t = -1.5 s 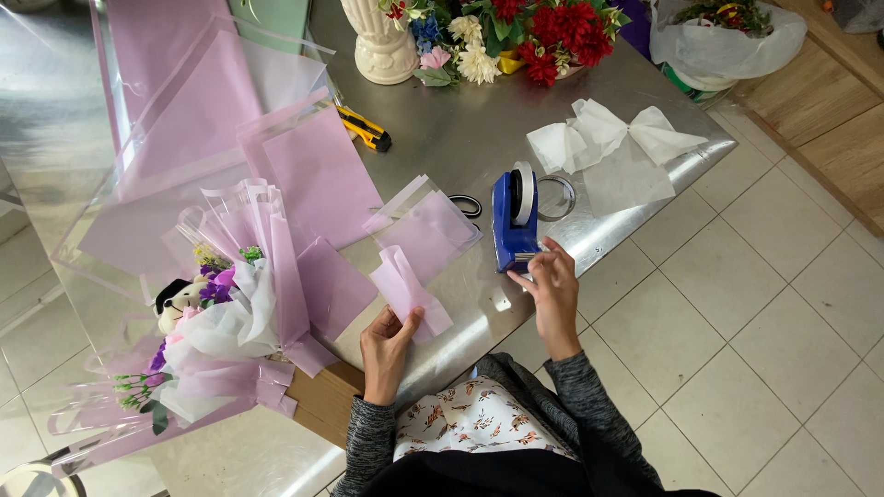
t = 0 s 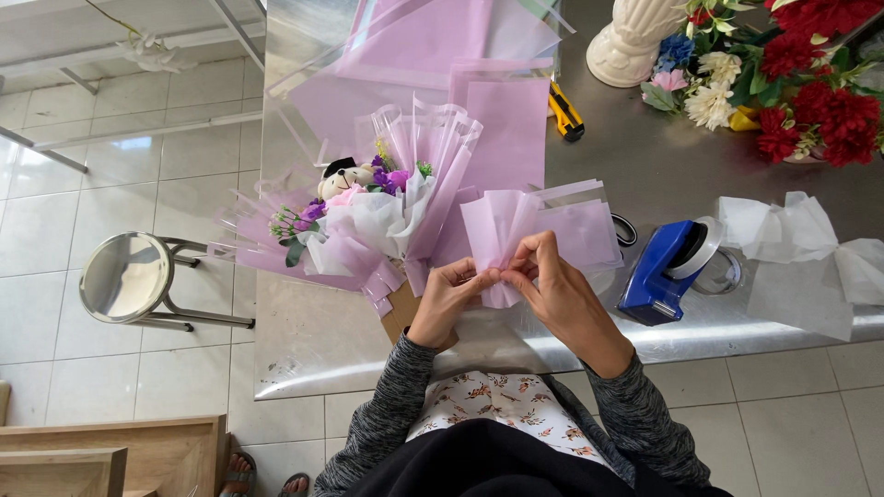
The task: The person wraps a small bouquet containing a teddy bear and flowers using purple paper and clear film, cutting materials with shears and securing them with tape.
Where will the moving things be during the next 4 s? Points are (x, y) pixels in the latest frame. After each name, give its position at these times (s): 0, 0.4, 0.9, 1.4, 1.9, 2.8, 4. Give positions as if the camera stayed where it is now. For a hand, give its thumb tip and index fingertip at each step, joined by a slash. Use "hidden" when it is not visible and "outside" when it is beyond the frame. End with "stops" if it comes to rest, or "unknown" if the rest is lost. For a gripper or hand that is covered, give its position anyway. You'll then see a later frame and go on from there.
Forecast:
folded purple wrapping paper: (501, 244) (505, 245) (469, 272) (391, 263) (369, 253) stops
left hand: (494, 272)/(492, 274) (499, 277)/(495, 277) (472, 298)/(463, 298) (396, 282)/(390, 280) (384, 288)/(387, 280) (391, 272)/(387, 272) (399, 268)/(395, 258)
right hand: (505, 274)/(518, 257) (502, 276)/(520, 259) (474, 297)/(485, 270) (390, 284)/(398, 274) (395, 262)/(405, 250) (402, 277)/(400, 261) (672, 294)/(666, 295)

